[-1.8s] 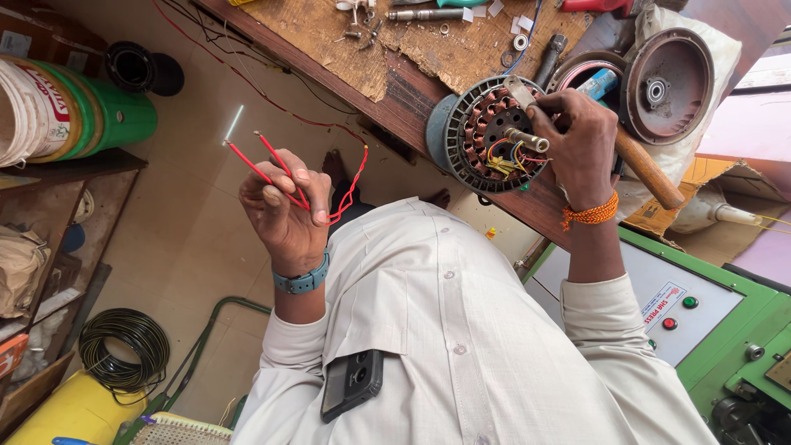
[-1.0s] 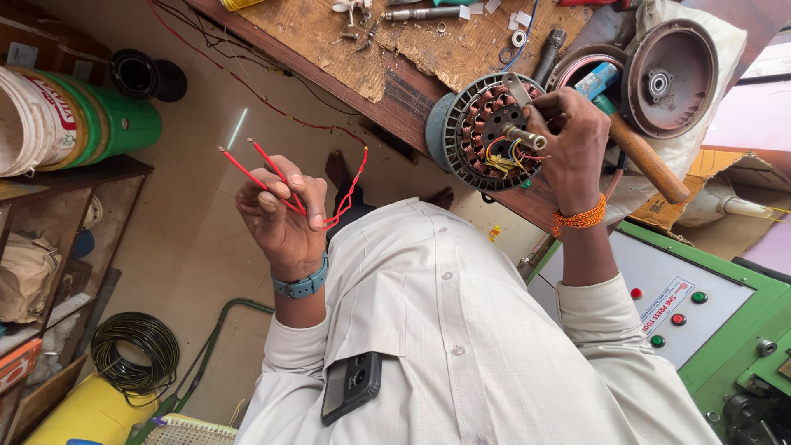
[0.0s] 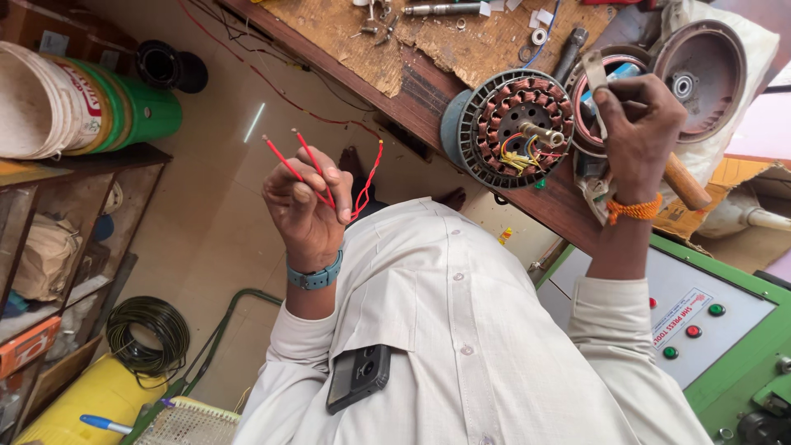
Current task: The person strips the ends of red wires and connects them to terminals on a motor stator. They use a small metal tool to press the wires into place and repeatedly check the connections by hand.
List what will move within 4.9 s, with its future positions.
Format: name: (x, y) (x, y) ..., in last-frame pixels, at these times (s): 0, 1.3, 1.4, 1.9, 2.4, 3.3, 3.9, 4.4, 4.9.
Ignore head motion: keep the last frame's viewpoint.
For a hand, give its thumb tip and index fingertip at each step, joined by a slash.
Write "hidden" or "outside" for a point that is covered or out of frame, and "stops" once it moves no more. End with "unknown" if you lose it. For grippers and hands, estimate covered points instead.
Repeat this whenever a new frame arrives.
red test probe lead: (289, 167) (321, 173) (359, 182) (467, 179) (440, 101) (468, 108) stops
red test probe lead: (314, 162) (344, 169) (384, 180) (483, 199) (659, 164) (527, 111) stops
flat metal blade tool: (598, 87) (636, 102) (621, 69) stops
left hand: (300, 191)/(321, 183) (330, 202)/(350, 194) (365, 208)/(386, 203) (474, 227)/(480, 221) (436, 121)/(445, 110) (460, 118)/(458, 107) (463, 120)/(461, 109) stops
right hand: (598, 89)/(605, 90) (654, 22)/(668, 24) unknown

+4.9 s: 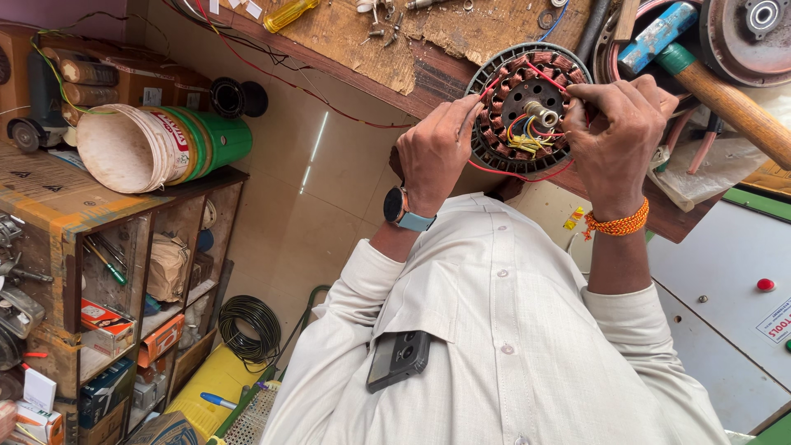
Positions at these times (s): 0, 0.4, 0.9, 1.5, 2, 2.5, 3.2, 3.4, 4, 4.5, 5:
red test probe lead: (484, 94) (485, 94) (486, 95) (488, 91) (487, 93) (485, 93) (506, 80) stops
red test probe lead: (552, 82) (553, 79) (554, 80) (548, 82) (559, 78) (566, 77) (588, 77) (579, 81) (562, 84) (561, 83) (567, 79)
left hand: (478, 109)/(475, 95) (477, 108)/(474, 94) (478, 109)/(476, 93) (478, 107)/(477, 90) (478, 107)/(477, 90) (476, 107)/(476, 90) (504, 93)/(498, 84) (504, 91)/(498, 84) (502, 92)/(494, 86) stops
right hand: (583, 113)/(574, 100) (583, 113)/(575, 96) (581, 107)/(573, 95) (575, 112)/(567, 100) (589, 109)/(579, 98) (596, 111)/(587, 96) (612, 113)/(606, 97) (601, 110)/(596, 99) (585, 112)/(579, 103) (586, 112)/(580, 102) (594, 111)/(586, 98)

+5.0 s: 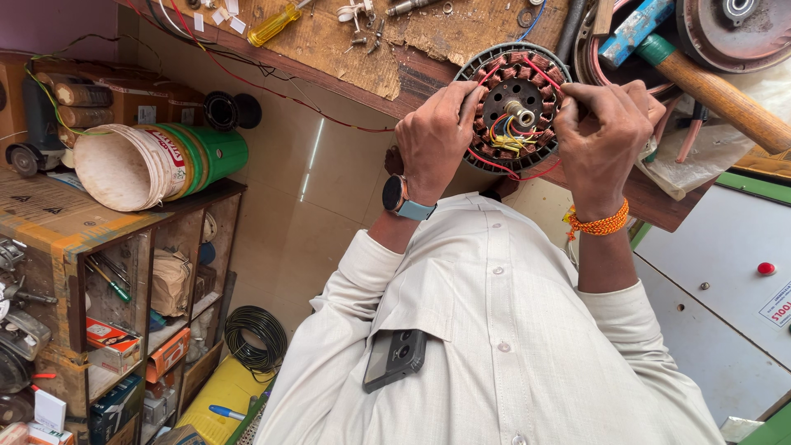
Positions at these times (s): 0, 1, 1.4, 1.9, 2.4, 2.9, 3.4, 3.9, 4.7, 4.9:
red test probe lead: (548, 78) (563, 77) (557, 80) (544, 86) (536, 86) (566, 82) (560, 88) (567, 90) (554, 93) (555, 92)
right hand: (576, 108)/(567, 96) (581, 103)/(580, 96) (574, 104)/(574, 99) (564, 104)/(565, 102) (553, 109)/(556, 109) (586, 108)/(582, 106) (581, 114)/(578, 112) (588, 115)/(585, 112) (574, 119)/(573, 117) (572, 116)/(571, 117)

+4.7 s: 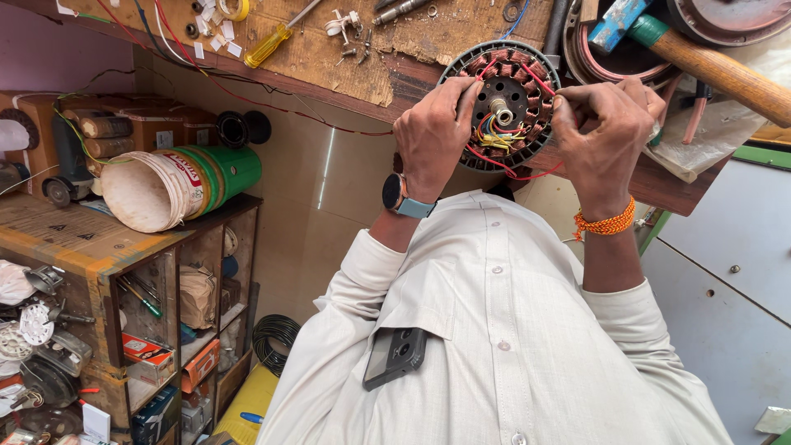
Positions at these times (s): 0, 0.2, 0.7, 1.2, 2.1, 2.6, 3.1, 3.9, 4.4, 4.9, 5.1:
red test probe lead: (481, 75) (478, 77) (468, 81) (476, 160) (451, 66) (472, 54) stops
red test probe lead: (543, 83) (544, 82) (567, 84) (594, 94) (552, 126) (582, 126) (561, 139) (553, 135) stops
left hand: (476, 86)/(469, 82) (476, 86)/(469, 81) (461, 95)/(456, 87) (467, 175)/(469, 152) (432, 84)/(440, 57) (441, 68)/(464, 44) (440, 72)/(460, 45) stops
right hand: (566, 107)/(564, 105) (564, 104)/(562, 105) (586, 106)/(589, 106) (604, 121)/(604, 113) (568, 148)/(570, 138) (597, 153)/(597, 149) (583, 161)/(581, 158) (571, 157)/(572, 152) stops

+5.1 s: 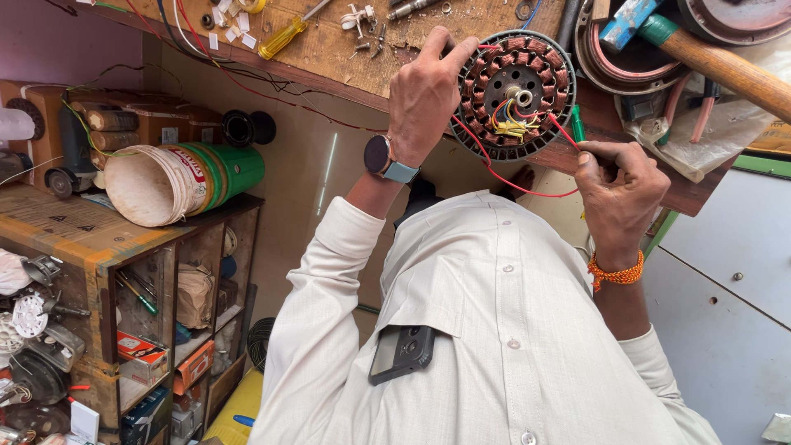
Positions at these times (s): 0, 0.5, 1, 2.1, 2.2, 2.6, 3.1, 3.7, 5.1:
red test probe lead: (482, 47) (481, 49) (480, 51) (492, 43) (496, 43) (492, 46) (511, 42) (518, 44) (521, 41)
red test probe lead: (566, 135) (565, 134) (556, 149) (537, 146) stops
left hand: (454, 64)/(474, 38) (451, 65)/(471, 40) (451, 67)/(470, 42) (466, 60)/(485, 34) (469, 61)/(487, 33) (465, 61)/(485, 34) (481, 53)/(507, 29) (485, 57)/(509, 34) (488, 50)/(512, 32)
right hand: (586, 155)/(586, 150) (585, 155)/(585, 151) (579, 169)/(576, 165) (556, 163)/(554, 156) (556, 162)/(554, 155) (559, 162)/(557, 154) (559, 164)/(558, 155) stops

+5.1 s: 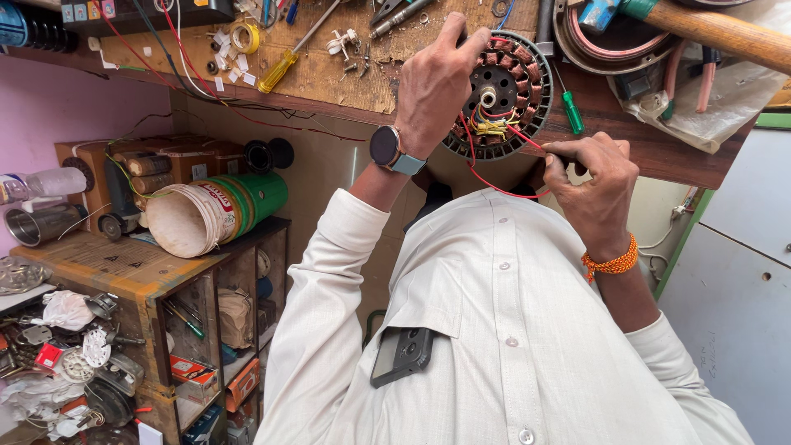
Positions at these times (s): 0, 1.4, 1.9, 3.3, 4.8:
red test probe lead: (494, 38) (488, 41) (486, 44) (488, 42) (468, 43)
left hand: (464, 52)/(483, 31) (457, 55)/(478, 30) (459, 57)/(479, 31) (459, 56)/(478, 33) (440, 59)/(457, 33)

